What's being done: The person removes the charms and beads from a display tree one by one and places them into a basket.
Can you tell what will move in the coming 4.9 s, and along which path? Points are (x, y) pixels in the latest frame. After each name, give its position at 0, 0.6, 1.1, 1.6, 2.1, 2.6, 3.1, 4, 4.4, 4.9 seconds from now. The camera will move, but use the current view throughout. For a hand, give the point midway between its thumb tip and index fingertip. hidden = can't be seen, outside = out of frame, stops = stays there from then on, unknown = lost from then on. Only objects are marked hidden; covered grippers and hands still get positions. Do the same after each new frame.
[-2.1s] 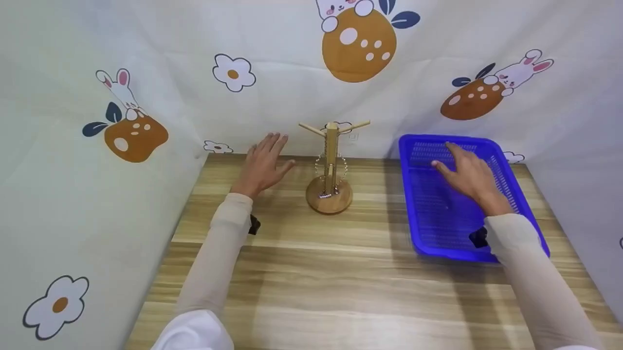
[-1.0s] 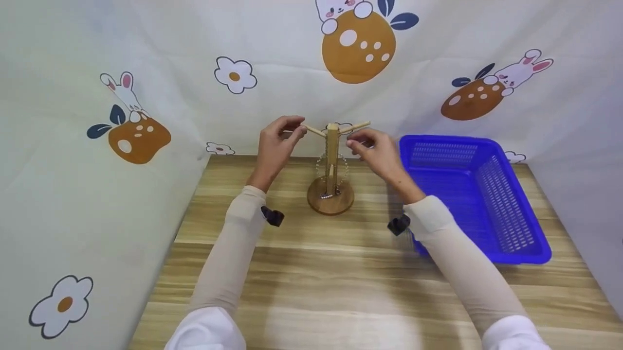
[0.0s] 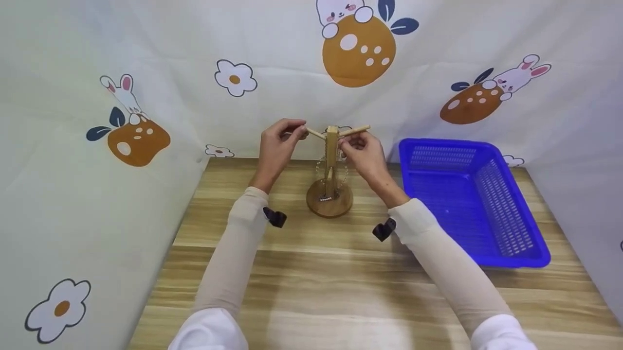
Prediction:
thin chain necklace with pendant: (339, 164) (345, 164) (356, 160) (364, 158) (375, 154) (390, 144) (420, 135) (444, 142) (440, 155) (430, 176)
right hand: (337, 144) (343, 142) (356, 131) (369, 122) (379, 117) (400, 101) (433, 89) (461, 103) (457, 120) (443, 142)

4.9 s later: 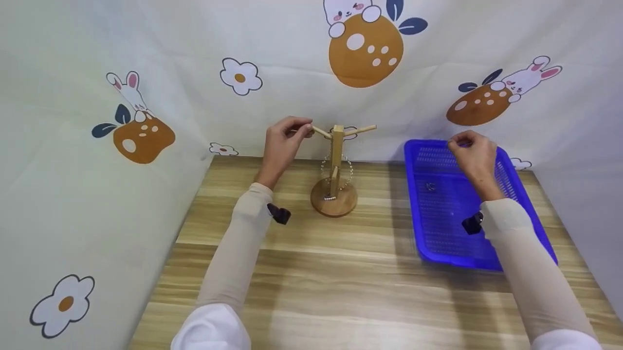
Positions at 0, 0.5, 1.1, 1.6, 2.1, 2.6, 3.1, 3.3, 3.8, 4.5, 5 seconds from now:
right hand: (449, 144) (442, 163) (434, 179) (435, 176) (417, 160) (360, 170) (338, 182) (337, 180) (337, 179) (340, 177) (338, 173)

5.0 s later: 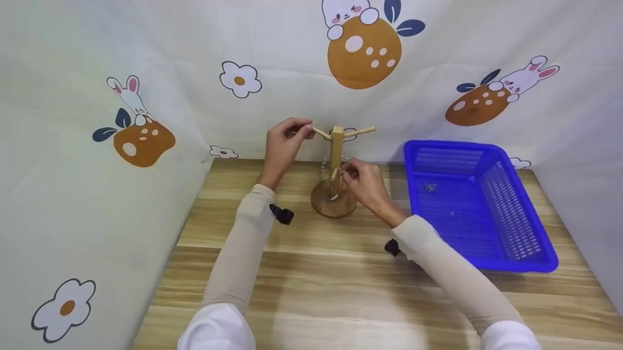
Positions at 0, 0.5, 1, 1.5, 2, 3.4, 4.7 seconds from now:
silver chain with beaded bar: (336, 191) (339, 189) (339, 187) (337, 186) (337, 185) (382, 157) (430, 144)
right hand: (338, 175) (337, 168) (335, 166) (333, 163) (333, 160) (386, 128) (440, 112)

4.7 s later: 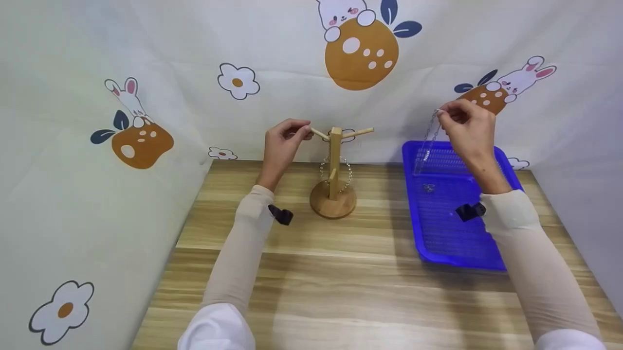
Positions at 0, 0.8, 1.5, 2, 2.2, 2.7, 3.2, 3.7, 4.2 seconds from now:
silver chain with beaded bar: (427, 145) (426, 166) (425, 184) (429, 188) stops
right hand: (438, 113) (436, 137) (434, 162) (443, 168) (446, 171) (447, 178) (439, 175) (410, 163) (376, 139)

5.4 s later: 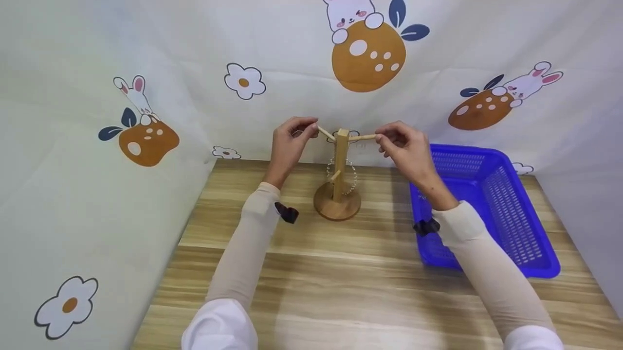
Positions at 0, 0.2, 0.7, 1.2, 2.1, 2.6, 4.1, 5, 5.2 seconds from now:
pearl bead loop: (342, 176) (342, 176) (342, 176) (342, 176) (342, 176) (342, 176) (357, 189) (360, 188) (363, 186)
left hand: (313, 125) (314, 125) (324, 122) (340, 122) (342, 124) (326, 140) (319, 171) stops
right hand: (372, 137) (372, 140) (370, 150) (355, 163) (358, 162) (359, 172) (351, 186) (356, 183) (358, 180)

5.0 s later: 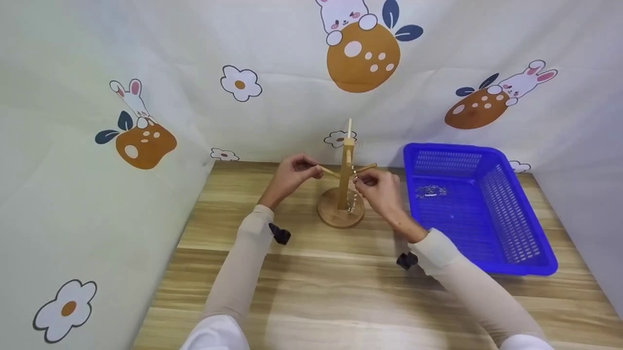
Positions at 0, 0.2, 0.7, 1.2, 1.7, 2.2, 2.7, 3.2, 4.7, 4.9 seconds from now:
pearl bead loop: (353, 189) (356, 187) (360, 183) (369, 177) (376, 171) (383, 165) (397, 156) (416, 143) (453, 139) (452, 143)
right hand: (353, 183) (356, 181) (361, 177) (371, 172) (380, 164) (389, 157) (404, 145) (425, 132) (469, 125) (466, 130)

